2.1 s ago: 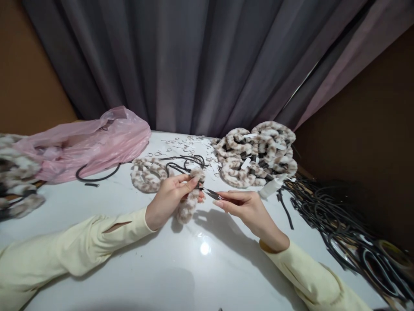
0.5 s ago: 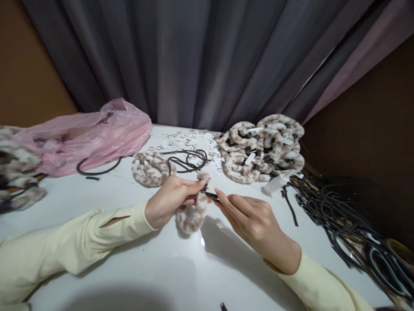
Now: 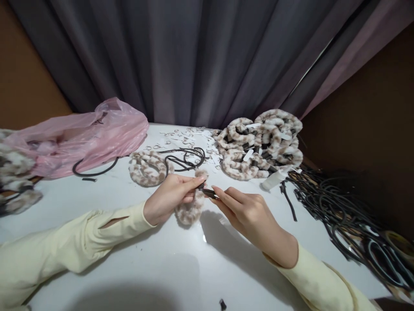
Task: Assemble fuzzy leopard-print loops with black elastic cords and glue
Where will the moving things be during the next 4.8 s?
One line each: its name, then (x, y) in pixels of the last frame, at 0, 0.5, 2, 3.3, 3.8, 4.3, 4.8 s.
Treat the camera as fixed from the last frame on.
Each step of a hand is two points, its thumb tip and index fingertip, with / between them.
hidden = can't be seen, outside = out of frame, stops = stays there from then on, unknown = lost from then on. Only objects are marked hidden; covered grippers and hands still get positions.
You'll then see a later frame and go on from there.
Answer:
fuzzy leopard-print loop with black joint: (191, 201) (191, 202) (189, 208) (188, 209) (188, 209) (190, 206) (192, 205)
pink-handled thread snips: (217, 197) (219, 196) (209, 201) (210, 202) (211, 201) (217, 199) (220, 197)
left hand: (207, 176)/(195, 196) (205, 174)/(194, 197) (206, 182)/(204, 196) (204, 184)/(202, 197) (205, 182)/(203, 195) (203, 181)/(205, 193) (204, 181)/(204, 190)
right hand: (216, 199)/(212, 189) (214, 198)/(210, 198) (213, 206)/(206, 195) (213, 205)/(208, 195) stops

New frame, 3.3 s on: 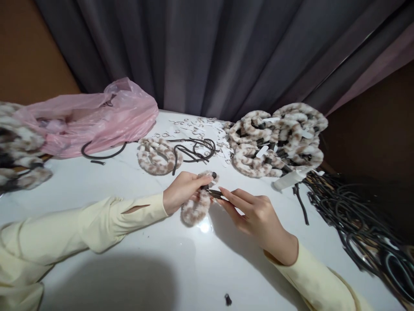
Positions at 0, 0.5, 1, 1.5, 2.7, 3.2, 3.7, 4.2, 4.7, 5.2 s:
fuzzy leopard-print loop with black joint: (197, 202) (198, 202) (199, 199) (202, 199) (205, 201) (204, 201) (204, 201) (205, 202) (206, 202) (208, 199)
pink-handled thread snips: (222, 197) (222, 196) (228, 195) (232, 193) (226, 193) (224, 193) (223, 194) (225, 194) (227, 195) (234, 193)
left hand: (215, 178)/(213, 191) (217, 176)/(214, 189) (216, 174)/(215, 187) (218, 175)/(215, 184) (218, 173)/(217, 184) (220, 173)/(210, 189) (217, 172)/(205, 189) (218, 174)/(216, 188) (219, 174)/(212, 191) (217, 171)/(208, 190)

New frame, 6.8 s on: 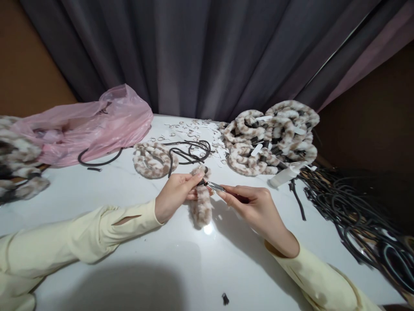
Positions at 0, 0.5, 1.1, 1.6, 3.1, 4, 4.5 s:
fuzzy leopard-print loop with black joint: (202, 200) (201, 199) (202, 200) (200, 201) (195, 196) stops
pink-handled thread snips: (228, 192) (228, 191) (219, 193) (211, 195) (206, 190) (208, 191) (215, 195)
left hand: (208, 173)/(208, 185) (208, 173)/(207, 185) (208, 174)/(205, 188) (208, 177)/(203, 194) (204, 169)/(202, 179) (194, 171)/(186, 184) (198, 174)/(187, 184)
right hand: (221, 193)/(216, 189) (220, 192)/(216, 192) (222, 201)/(216, 187) (220, 200)/(210, 191) (206, 195)/(203, 187) (207, 194)/(202, 186) (210, 195)/(206, 199)

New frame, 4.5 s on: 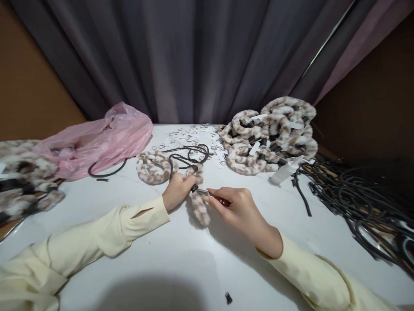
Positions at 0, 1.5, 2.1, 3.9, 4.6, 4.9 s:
fuzzy leopard-print loop with black joint: (198, 199) (197, 205) (159, 189) (19, 187) stops
pink-handled thread snips: (213, 195) (220, 192) (241, 171) (300, 186) (309, 190) (306, 196)
left hand: (196, 177)/(187, 187) (200, 174)/(186, 191) (163, 184)/(138, 187) (181, 264)/(163, 263) (183, 252)/(167, 258) (184, 248)/(171, 256)
right hand: (208, 196)/(205, 201) (213, 193)/(210, 198) (237, 170)/(234, 171) (294, 191)/(295, 195) (301, 189)/(302, 188) (298, 193)/(297, 187)

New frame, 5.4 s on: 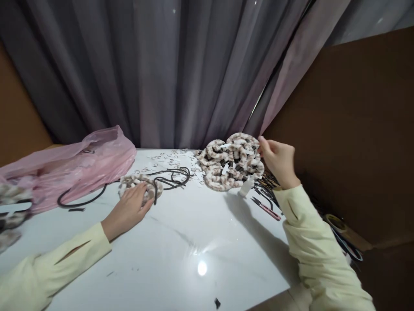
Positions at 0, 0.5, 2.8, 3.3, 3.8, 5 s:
fuzzy leopard-print loop with white tag: (140, 188) (146, 193) (167, 208) (196, 176) hidden (157, 193)
black elastic cord: hidden (178, 176) (192, 245) (205, 216) (190, 176) (271, 165)
left hand: (152, 199)/(150, 186) (147, 206)/(158, 201) unknown
right hand: (262, 139)/(258, 152) (177, 165)/(178, 164) (170, 203)/(167, 209) (200, 180)/(196, 182) (194, 163)/(200, 168) (261, 135)/(262, 145)

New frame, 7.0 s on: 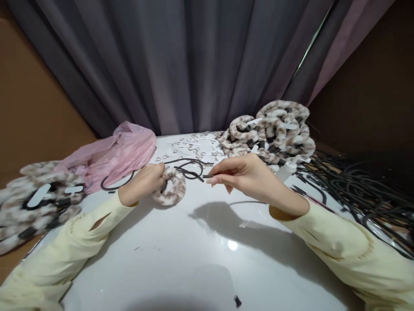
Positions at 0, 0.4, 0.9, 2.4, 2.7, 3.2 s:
fuzzy leopard-print loop with white tag: (169, 187) (191, 216) (192, 211) (197, 214) (195, 221) (190, 196)
black elastic cord: (238, 189) (205, 199) (214, 200) (206, 206) (233, 210) (208, 195)
left hand: (168, 178)/(166, 179) (198, 195)/(200, 197) (205, 200)/(194, 201) (201, 216)/(206, 203) (207, 201)/(206, 202) (193, 182)/(196, 179)
right hand: (209, 181)/(209, 180) (206, 195)/(204, 203) (209, 196)/(206, 207) (214, 190)/(203, 202) (211, 193)/(204, 200) (205, 197)/(197, 202)

